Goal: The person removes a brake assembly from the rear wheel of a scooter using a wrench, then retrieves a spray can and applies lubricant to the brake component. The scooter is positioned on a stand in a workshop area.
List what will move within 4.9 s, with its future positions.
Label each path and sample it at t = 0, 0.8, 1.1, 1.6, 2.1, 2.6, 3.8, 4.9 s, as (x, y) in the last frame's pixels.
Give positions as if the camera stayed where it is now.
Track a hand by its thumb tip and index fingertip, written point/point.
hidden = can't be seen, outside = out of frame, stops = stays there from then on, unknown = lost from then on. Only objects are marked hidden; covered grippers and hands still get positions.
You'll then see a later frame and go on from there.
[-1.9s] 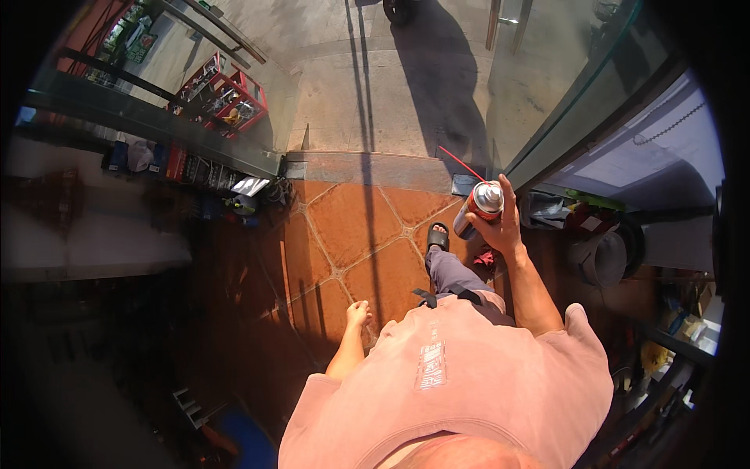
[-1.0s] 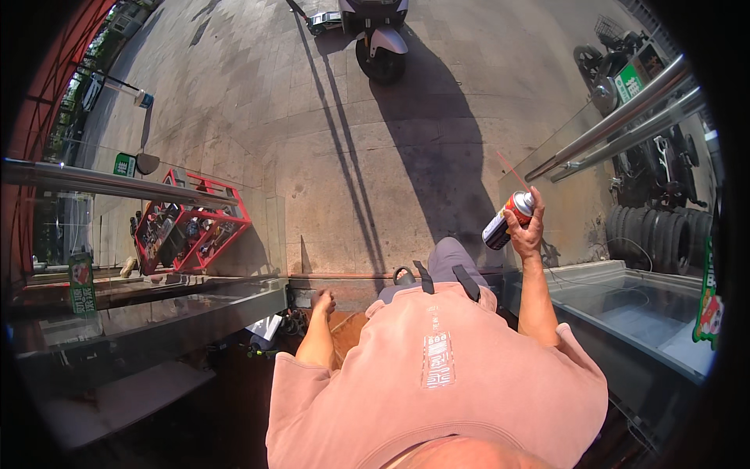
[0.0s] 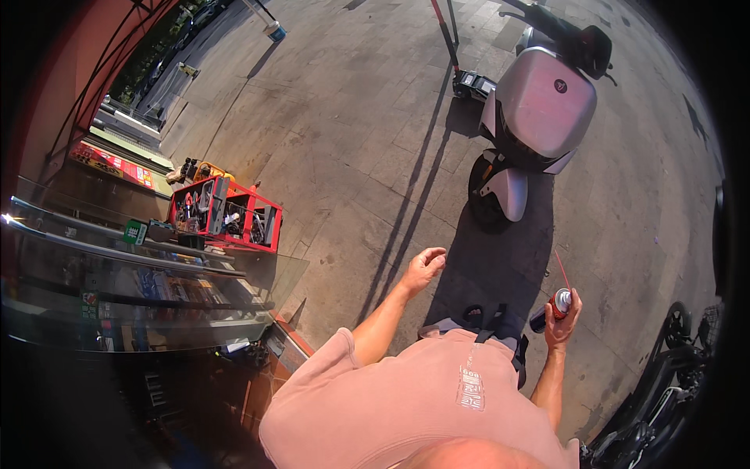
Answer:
spray can with red straw: (553, 310) (371, 130) (325, 125) (279, 102) (269, 101) (271, 113) (444, 304) (694, 234)
red-handled screwdriver: hidden hidden hidden hidden (196, 208) hidden (423, 144) (641, 154)
left hand: (438, 265)/(440, 257) (341, 297)/(344, 300) (280, 215)/(284, 218) (211, 201)/(213, 204) (197, 206)/(193, 209) (180, 195)/(178, 196) (419, 152)/(421, 151) (638, 161)/(636, 155)
right hand: (550, 304)/(574, 288) (371, 131)/(362, 110) (325, 123)/(319, 104) (279, 101)/(275, 88) (270, 102)/(271, 86) (272, 113)/(279, 96) (454, 309)/(460, 343) (697, 230)/(706, 243)

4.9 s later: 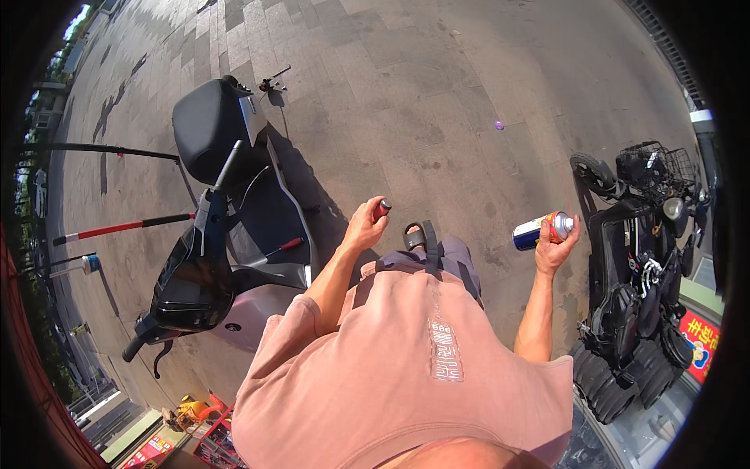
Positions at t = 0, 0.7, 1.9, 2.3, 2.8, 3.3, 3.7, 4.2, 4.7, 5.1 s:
spray can with red straw: (541, 231) outside (254, 20) (260, 43) (265, 46) (262, 50) (256, 56) stops
red-handled screwdriver: (381, 211) (325, 125) (273, 53) (285, 69) (279, 66) stops
left hand: (384, 219)/(379, 200) (339, 141)/(327, 145) (295, 54)/(291, 53) (306, 62)/(302, 60) (271, 96)/(279, 95) (270, 93)/(273, 93) (274, 88)/(275, 92) (277, 84)/(278, 86) (273, 78)/(273, 83) (272, 77)/(270, 82)
right hand: (545, 224)/(576, 219) outside (251, 21)/(241, 17) (262, 43)/(248, 42) (266, 48)/(254, 47) (264, 52)/(251, 54) (260, 58)/(248, 63) (263, 61)/(252, 66) stops

